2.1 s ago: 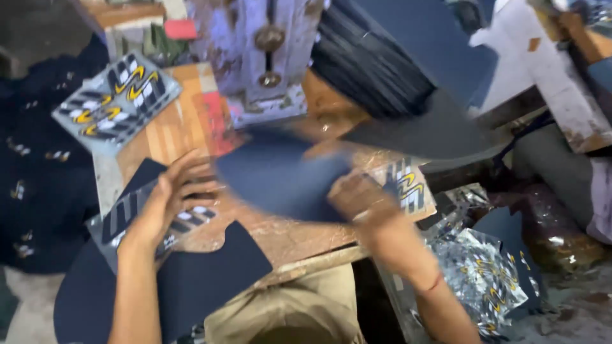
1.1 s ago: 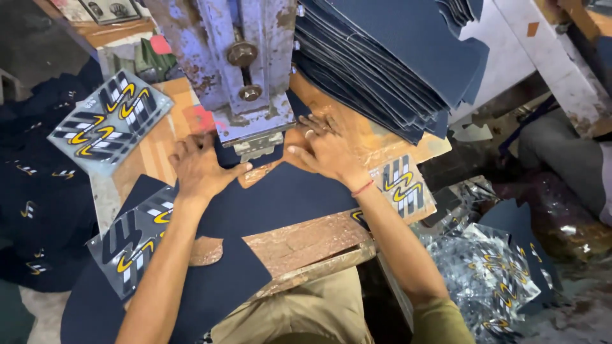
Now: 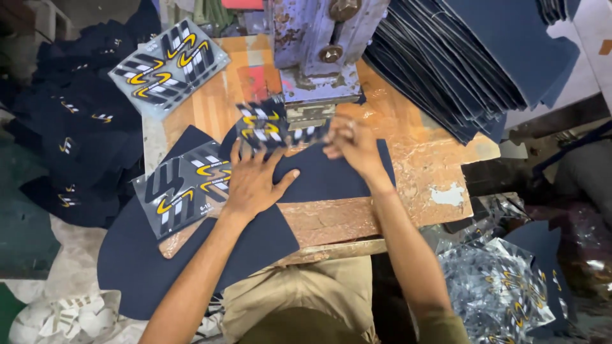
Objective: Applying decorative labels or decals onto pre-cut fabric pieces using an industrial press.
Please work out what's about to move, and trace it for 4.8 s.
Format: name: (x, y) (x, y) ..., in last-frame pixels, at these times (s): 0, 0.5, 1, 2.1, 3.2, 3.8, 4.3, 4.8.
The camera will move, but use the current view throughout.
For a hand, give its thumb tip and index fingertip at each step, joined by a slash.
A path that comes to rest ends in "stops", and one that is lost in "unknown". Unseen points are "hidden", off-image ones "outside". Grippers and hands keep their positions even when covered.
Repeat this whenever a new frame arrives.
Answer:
navy fabric piece: (167, 263) (167, 263) (167, 263) (175, 274) (181, 270) hidden hidden hidden
navy fabric piece: (311, 177) (311, 177) (311, 177) (311, 177) (311, 177) (311, 177) (311, 177) (292, 172)
clear sheet of yellow and white decals: (186, 189) (186, 189) (186, 189) (155, 217) (376, 196) (377, 190) hidden hidden
clear sheet of yellow and white decals: (282, 124) (275, 111) stops
clear sheet of yellow and white decals: hidden hidden hidden hidden hidden (162, 69) (157, 57) (397, 174)
left hand: (297, 174)/(284, 145) (295, 172)/(275, 131) (296, 171)/(275, 129) (127, 225)/(116, 214) (175, 229)/(124, 198) (180, 103)/(159, 84) (173, 93)/(173, 87) (264, 144)/(233, 116)
right hand: (337, 137)/(330, 122) (326, 131)/(333, 113) (325, 128)/(333, 112) (336, 195)/(344, 172) (397, 201)/(403, 190) (414, 192)/(419, 183) (528, 243)/(526, 225) (432, 178)/(431, 175)

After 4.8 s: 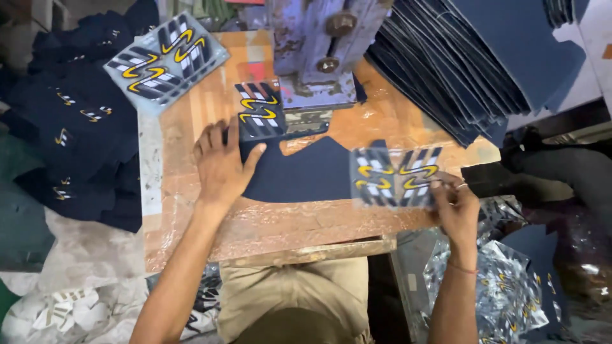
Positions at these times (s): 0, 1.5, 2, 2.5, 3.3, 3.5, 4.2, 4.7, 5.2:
navy fabric piece: (292, 174) (215, 242) (181, 251) stops
navy fabric piece: hidden hidden (306, 216) (301, 173) (301, 171) (309, 170) stops
clear sheet of yellow and white decals: (273, 112) (160, 185) stops
clear sheet of yellow and white decals: (397, 177) (428, 188) (428, 188) (428, 188) (416, 190) (275, 180) (276, 104) stops
left hand: (264, 146)/(233, 117) (204, 170)/(175, 128) (300, 193)/(269, 139) (283, 134)/(249, 97) (291, 168)/(284, 132) (287, 164)/(284, 131) (290, 163)/(273, 129) stops
right hand: (432, 182)/(431, 180) (473, 159)/(483, 119) (350, 197)/(363, 175) (328, 131)/(344, 100) (465, 195)/(467, 184) (332, 191)/(326, 173) (327, 128)/(331, 110) stops

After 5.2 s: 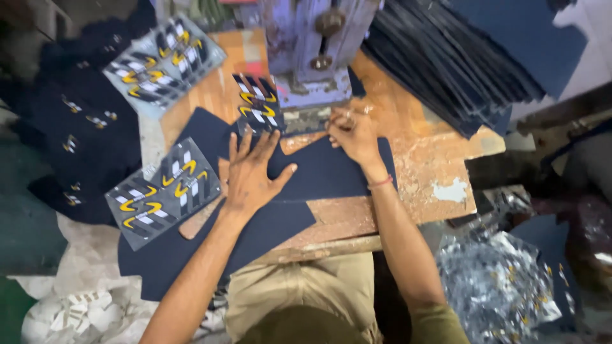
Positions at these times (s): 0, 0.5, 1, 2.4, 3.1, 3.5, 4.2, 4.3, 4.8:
navy fabric piece: (182, 253) (215, 251) (216, 268) hidden hidden hidden hidden hidden hidden
navy fabric piece: (316, 172) (316, 172) (316, 172) (316, 172) (316, 172) (294, 166) (221, 244) (223, 248) (188, 250)
navy fabric piece: hidden hidden hidden hidden hidden hidden outside outside (385, 153)
clear sheet of yellow and white decals: (164, 193) (169, 198) (163, 231) (402, 173) (410, 167) (419, 167) (447, 179) stops
clear sheet of yellow and white decals: (273, 103) (271, 104) (271, 104) (271, 104) (271, 104) (265, 97) (151, 202) (152, 203) (145, 196)
left hand: (293, 165)/(275, 130) (178, 188)/(140, 165) (184, 203)/(176, 199) (241, 210)/(231, 182) (249, 125)/(219, 94) (257, 106)/(230, 73) (137, 222)/(80, 194) (152, 217)/(97, 187) (237, 139)/(261, 117)
right hand: (327, 123)/(329, 109) (331, 183)/(332, 176) (202, 174)/(178, 149) (389, 179)/(397, 186) (392, 174)/(398, 169) (391, 176)/(397, 171) (471, 29)/outside (472, 24)/outside (377, 228)/(359, 199)

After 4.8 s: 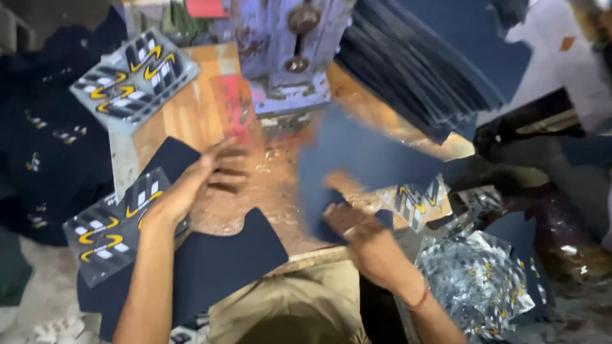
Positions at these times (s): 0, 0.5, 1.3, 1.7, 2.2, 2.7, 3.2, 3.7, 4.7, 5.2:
navy fabric piece: (196, 277) (196, 277) (196, 277) (196, 277) (196, 277) (196, 277) (196, 277) (196, 277) (189, 297) (189, 302)
navy fabric piece: (354, 167) (287, 225) (275, 187) stops
clear sheet of yellow and white decals: (416, 201) (416, 201) (416, 201) (434, 199) (264, 167) (297, 125) (299, 127) (305, 124) (298, 131) (298, 131)
clear sheet of yellow and white decals: (120, 225) (120, 225) (120, 225) (120, 225) (120, 225) (120, 225) (120, 225) (120, 225) (138, 251) (143, 264)
left hand: (210, 167)/(234, 142) (272, 200)/(231, 155) (252, 155)/(223, 121) (261, 190)/(251, 155) (267, 185)/(253, 152) (264, 177)/(244, 143) (264, 176)/(248, 145) (267, 177)/(250, 146) (137, 236)/(105, 222) (149, 228)/(136, 228)
right hand: (355, 240)/(334, 214) (325, 195)/(338, 176) (332, 168)/(356, 142) (462, 204)/(466, 197) (309, 159)/(305, 139) (326, 121)/(326, 105) (327, 120)/(328, 107) (328, 119)/(327, 107) (345, 185)/(346, 182) (173, 216)/(154, 196)

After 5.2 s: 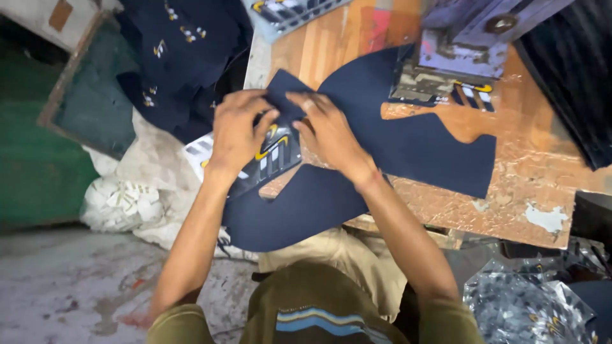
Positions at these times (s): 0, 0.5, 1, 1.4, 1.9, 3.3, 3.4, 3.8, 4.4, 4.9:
navy fabric piece: (282, 210) (253, 164) (172, 128) hidden hidden hidden hidden hidden hidden hidden
navy fabric piece: (397, 143) (397, 143) (397, 143) (397, 143) (390, 147) (297, 180) (273, 181) (297, 181) (250, 177) (250, 177)
navy fabric piece: hidden hidden hidden hidden hidden hidden hidden outside (389, 179) (405, 159)
clear sheet of yellow and white decals: (454, 93) (454, 93) (454, 93) (454, 93) (454, 93) (310, 107) (288, 108) (301, 104) (288, 103) (288, 103)
clear sheet of yellow and white decals: (256, 158) (284, 233) (505, 155) (498, 150) (529, 186) (574, 218) stops
left hand: (270, 127)/(260, 122) (303, 216)/(304, 208) (174, 159)/(157, 142) (313, 155)/(322, 134) (352, 170)/(351, 145) (268, 120)/(248, 107) (245, 121)/(224, 113) (274, 129)/(258, 96) (374, 160)/(372, 100) (398, 110)/(382, 57)
right hand: (300, 127)/(295, 100) (312, 204)/(306, 166) (557, 142)/(603, 123) (481, 197)/(487, 181) (501, 188)/(513, 183) (595, 197)/(606, 195) outside outside (413, 232)/(418, 219) (444, 127)/(473, 93)

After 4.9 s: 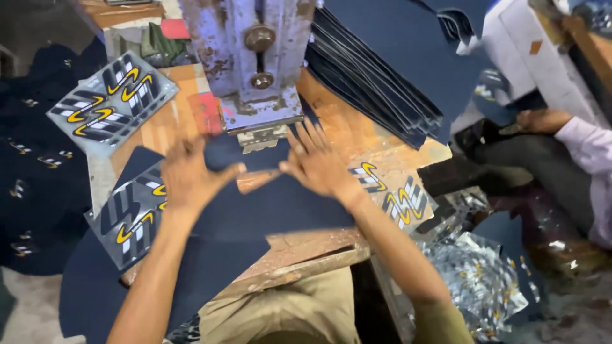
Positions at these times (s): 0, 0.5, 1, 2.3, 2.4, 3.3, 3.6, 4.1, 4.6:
navy fabric piece: (120, 296) (120, 296) (120, 296) (120, 296) (120, 296) (120, 296) (120, 296) (152, 295) (209, 290)
navy fabric piece: (268, 205) (273, 194) (263, 192) (239, 193) stops
clear sheet of yellow and white decals: (132, 218) (132, 218) (132, 218) (132, 218) (132, 218) (132, 218) (132, 218) (100, 267) (188, 219)
clear sheet of yellow and white decals: (390, 194) (390, 194) (414, 197) (279, 130) (279, 131) (285, 128) stops
left hand: (242, 170)/(206, 137) (243, 165)/(208, 132) (248, 190)/(235, 158) (243, 182)/(225, 151) (244, 182)/(225, 152) (246, 183)/(227, 152) (228, 188)/(213, 158) (74, 271)/(47, 252) (180, 182)/(188, 183)
right hand: (284, 167)/(291, 133) (279, 157)/(287, 126) (433, 213)/(434, 217) (311, 126)/(307, 111) (310, 125)/(307, 110) (314, 127)/(312, 110) (316, 140)/(318, 129) (284, 227)/(291, 189) (220, 188)/(215, 178)

